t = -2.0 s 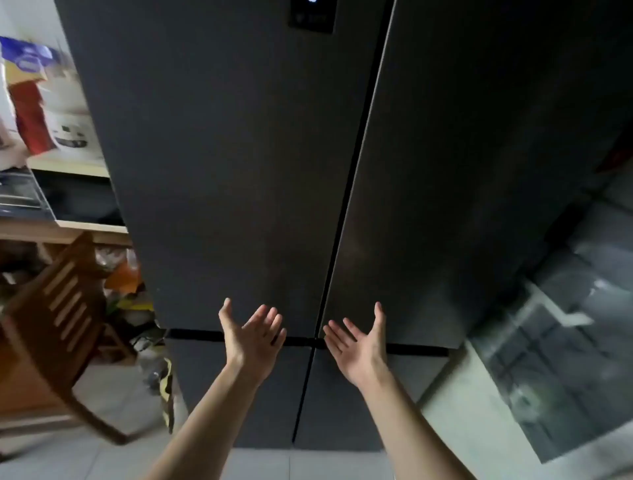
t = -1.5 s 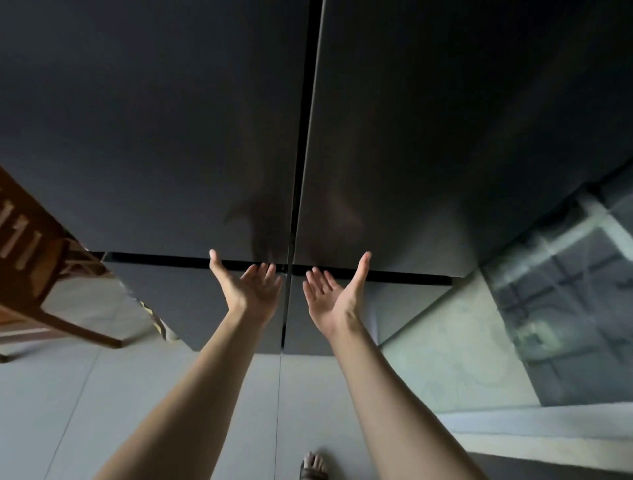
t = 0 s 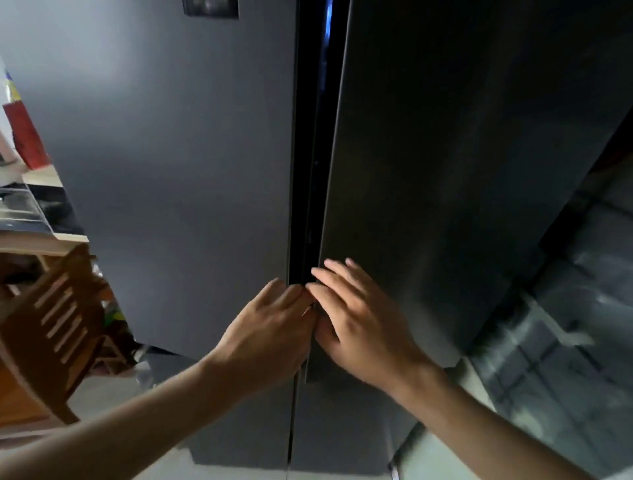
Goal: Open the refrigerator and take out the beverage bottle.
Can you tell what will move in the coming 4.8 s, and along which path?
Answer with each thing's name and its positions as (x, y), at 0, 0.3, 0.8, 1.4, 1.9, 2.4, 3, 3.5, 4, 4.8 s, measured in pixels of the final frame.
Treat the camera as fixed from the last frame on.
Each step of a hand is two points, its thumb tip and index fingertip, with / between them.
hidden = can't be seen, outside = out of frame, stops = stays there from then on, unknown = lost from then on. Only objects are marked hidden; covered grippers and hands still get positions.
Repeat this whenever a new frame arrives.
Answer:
dark gray refrigerator door with display panel: (178, 148) (168, 130) (148, 154) (127, 182) (17, 170) outside outside outside outside outside
dark gray refrigerator door with butterfly magnet: (455, 168) (482, 135) (516, 151) (570, 201) outside stops
small beverage bottle with cartoon label: hidden hidden hidden hidden hidden outside outside outside (196, 255) (525, 195)
white bottle cap: hidden hidden hidden hidden hidden hidden hidden outside (205, 186) hidden
left hand: (309, 341)/(314, 326) (273, 275)/(297, 246) (268, 302)/(296, 253) (216, 338)/(207, 281) (135, 376)/(114, 331) outside outside outside (85, 415)/(75, 417) (281, 92)/outside
right hand: (318, 320)/(311, 280) (325, 278)/(320, 237) (346, 314)/(336, 257) (391, 369)/(424, 316) (151, 300)/(136, 282) outside outside outside (177, 198)/(188, 163) (506, 44)/outside

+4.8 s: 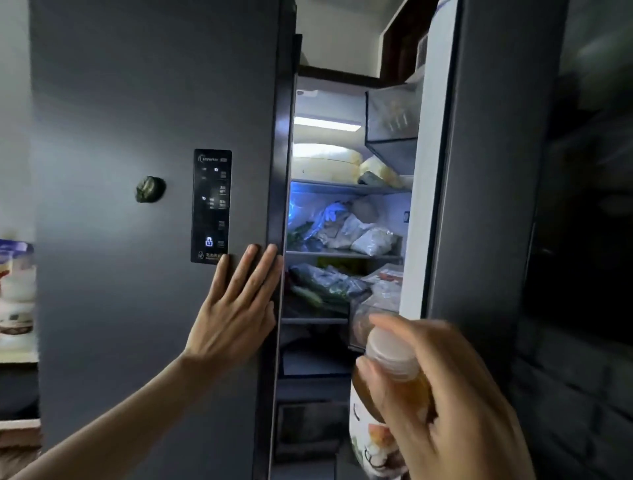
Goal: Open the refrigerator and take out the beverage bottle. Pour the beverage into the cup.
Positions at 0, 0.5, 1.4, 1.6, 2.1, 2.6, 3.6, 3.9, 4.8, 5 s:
dark gray refrigerator door with display panel: (158, 247) (156, 250) (185, 270) (185, 270) (185, 270) (185, 270) (185, 270) hidden hidden hidden
dark gray refrigerator door with butterfly magnet: (485, 228) (485, 228) (497, 276) (482, 265) (404, 272) (380, 267) hidden hidden hidden hidden
small beverage bottle with cartoon label: (386, 416) (370, 402) outside outside (324, 431) (346, 389) outside hidden hidden hidden
white bottle cap: (393, 350) (386, 347) (385, 421) (377, 420) (329, 361) (350, 339) outside hidden hidden hidden
left hand: (263, 302)/(274, 256) (271, 321)/(265, 287) (549, 326)/(516, 301) (500, 319)/(467, 295) (370, 297)/(390, 261) (338, 285)/(339, 239) outside unknown
right hand: (364, 374)/(363, 329) (356, 363)/(360, 323) (362, 432)/(364, 391) (355, 431)/(357, 392) (312, 375)/(311, 344) (334, 344)/(335, 320) outside unknown

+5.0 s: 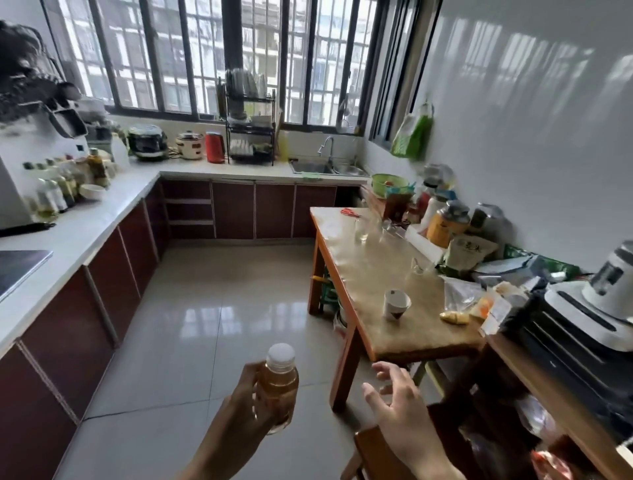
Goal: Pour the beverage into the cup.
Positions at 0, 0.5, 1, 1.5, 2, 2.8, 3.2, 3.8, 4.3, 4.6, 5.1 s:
small beverage bottle with cartoon label: (276, 393) (314, 277) (344, 263) (355, 260) (284, 254) outside outside hidden outside outside hidden
white bottle cap: (281, 356) (320, 261) (348, 253) (356, 253) (281, 245) outside outside hidden outside outside hidden
white ceramic cup: (396, 305) (396, 305) (396, 304) (391, 314) (306, 271) outside outside outside outside outside outside
left hand: (294, 402)/(277, 371) (324, 286)/(318, 267) (351, 269)/(347, 256) (362, 264)/(357, 256) (295, 255)/(281, 249) outside outside unknown
right hand: (364, 382)/(371, 363) (368, 289)/(389, 279) (379, 287)/(408, 282) (381, 296)/(403, 285) (305, 265)/(311, 243) outside outside outside outside outside outside

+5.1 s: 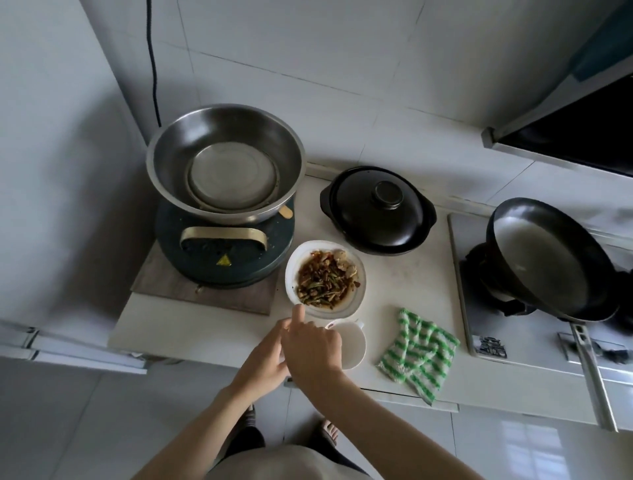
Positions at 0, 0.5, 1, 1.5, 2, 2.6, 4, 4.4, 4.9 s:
small beverage bottle with cartoon label: hidden hidden hidden (292, 336) (312, 335) (312, 330) stops
white bottle cap: hidden hidden hidden hidden (412, 404) (409, 415) (393, 387) (386, 381) (384, 381)
left hand: (307, 354)/(304, 317) (298, 352)/(296, 323) (298, 351)/(298, 316) (300, 352)/(301, 326) (309, 350)/(327, 319) (297, 353)/(320, 320) (300, 351)/(321, 318) (295, 349)/(315, 318) (290, 352)/(310, 319)
right hand: (297, 342)/(305, 319) (301, 340)/(285, 320) (291, 346)/(288, 318) (319, 350)/(322, 329) (403, 404)/(405, 393) (401, 416)/(401, 404) (388, 386)/(386, 370) (382, 381)/(379, 366) (379, 380)/(377, 365)

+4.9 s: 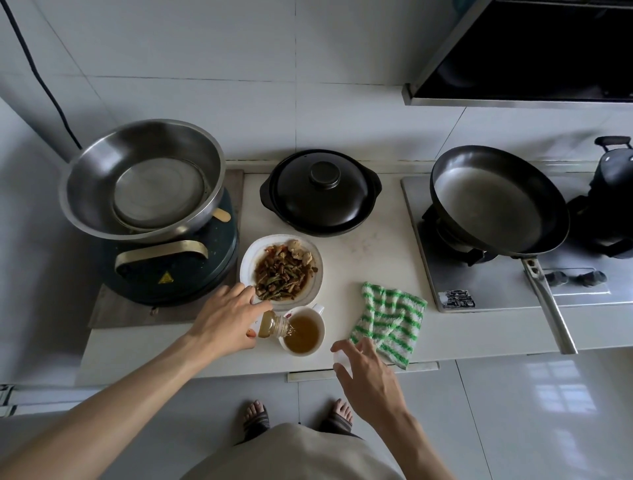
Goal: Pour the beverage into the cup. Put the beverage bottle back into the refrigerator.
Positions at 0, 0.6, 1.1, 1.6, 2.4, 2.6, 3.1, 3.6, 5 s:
small beverage bottle with cartoon label: (262, 324) (263, 322) (265, 322) (263, 328) (251, 314) (244, 322) (222, 332) (220, 330) hidden
white bottle cap: (340, 358) (341, 357) (342, 345) (329, 344) (279, 305) (268, 306) (240, 301) (235, 305) hidden
left hand: (245, 351)/(262, 315) (249, 346)/(264, 311) (250, 344)/(267, 308) (259, 349)/(271, 311) (261, 334)/(265, 295) (254, 343)/(259, 301) (232, 350)/(248, 306) (226, 353)/(237, 307) unknown
right hand: (335, 359)/(333, 345) (335, 358)/(333, 342) (335, 348)/(334, 332) (321, 352)/(319, 333) (276, 319)/(266, 288) (268, 322)/(252, 290) (230, 316)/(237, 287) (210, 301)/(230, 285) unknown

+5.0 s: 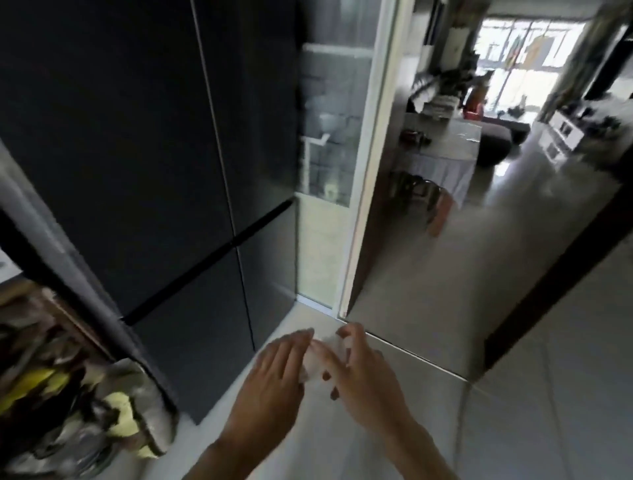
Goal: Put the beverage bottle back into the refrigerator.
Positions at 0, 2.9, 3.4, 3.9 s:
dark gray refrigerator door with display panel: (119, 129) hidden (159, 92) (101, 73)
small beverage bottle with cartoon label: (318, 358) hidden (284, 117) (266, 128)
white bottle cap: (342, 346) hidden (283, 99) (262, 104)

